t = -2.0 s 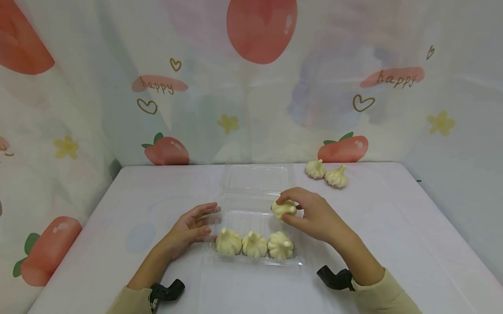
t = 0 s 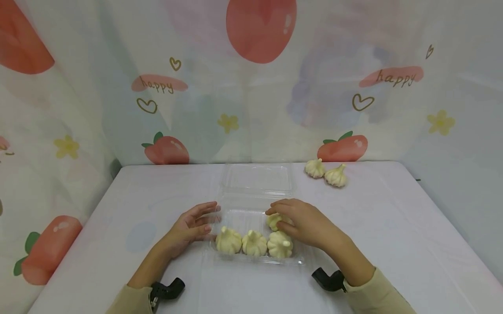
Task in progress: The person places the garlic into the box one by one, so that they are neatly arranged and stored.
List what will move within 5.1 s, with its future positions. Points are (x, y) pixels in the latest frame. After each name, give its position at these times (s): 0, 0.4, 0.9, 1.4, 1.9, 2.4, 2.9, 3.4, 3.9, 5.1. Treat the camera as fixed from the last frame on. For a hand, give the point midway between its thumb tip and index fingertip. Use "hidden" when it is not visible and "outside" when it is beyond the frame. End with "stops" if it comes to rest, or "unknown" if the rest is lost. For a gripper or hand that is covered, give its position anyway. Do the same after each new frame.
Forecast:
garlic bulb: (336, 177) (336, 177) (336, 177) (336, 177) (336, 177) (336, 177) (330, 178) (328, 177) (329, 179) (319, 203)
right hand: (282, 221) (285, 217) (301, 201) (320, 184) (336, 177) (340, 176) (335, 180) (333, 181) (336, 183) (321, 197)

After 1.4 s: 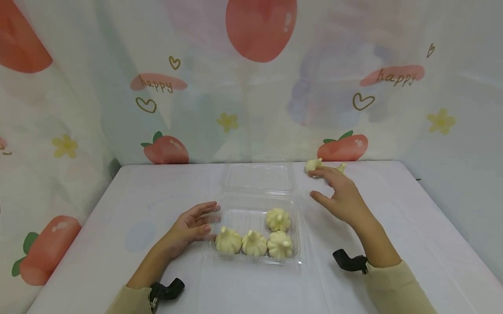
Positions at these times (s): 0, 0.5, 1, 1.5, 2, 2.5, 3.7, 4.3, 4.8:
garlic bulb: (336, 177) (336, 177) (336, 177) (330, 178) (329, 177) (329, 178) (319, 203) (315, 195) (315, 192)
right hand: (320, 183) (336, 177) (340, 176) (335, 180) (333, 181) (336, 182) (322, 197) (317, 191) (316, 188)

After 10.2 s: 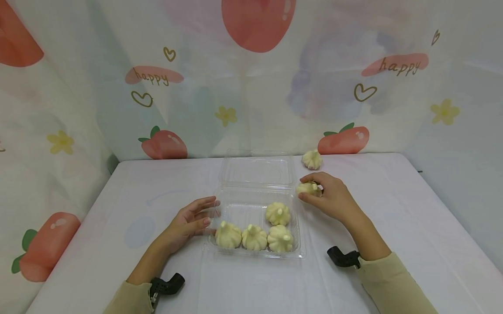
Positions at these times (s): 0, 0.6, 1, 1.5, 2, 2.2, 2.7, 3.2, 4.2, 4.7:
garlic bulb: (307, 190) (307, 190) (307, 190) (307, 190) (308, 191) (310, 190) (314, 186) (282, 196) (252, 216) (252, 213)
right hand: (309, 188) (309, 189) (309, 189) (309, 189) (309, 189) (312, 188) (315, 184) (286, 195) (258, 218) (269, 196)

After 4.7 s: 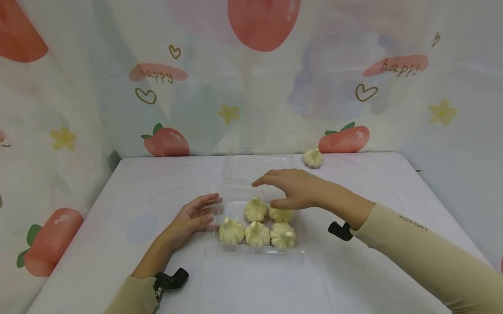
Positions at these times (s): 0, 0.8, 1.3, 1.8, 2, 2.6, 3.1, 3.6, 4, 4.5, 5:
garlic bulb: (313, 159) (313, 159) (309, 164) (310, 169) (315, 165) (286, 173) (252, 201) (237, 201) (244, 205) stops
right hand: (272, 193) (320, 150) (316, 162) (316, 167) (319, 164) (291, 174) (259, 202) (246, 215) (255, 199) (313, 164) (303, 182)

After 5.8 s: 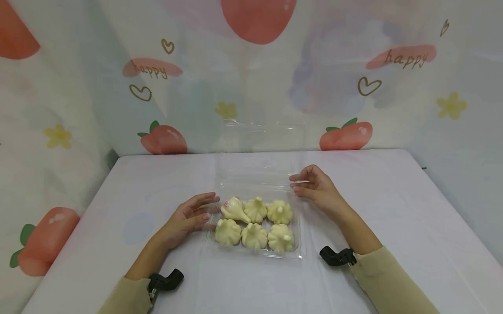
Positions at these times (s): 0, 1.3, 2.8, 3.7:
clear plastic clamshell box: (255, 218) (252, 213) (258, 193) (255, 190)
left hand: (221, 205) (217, 196) (229, 223) unknown
right hand: (306, 184) (305, 201) (308, 189) unknown

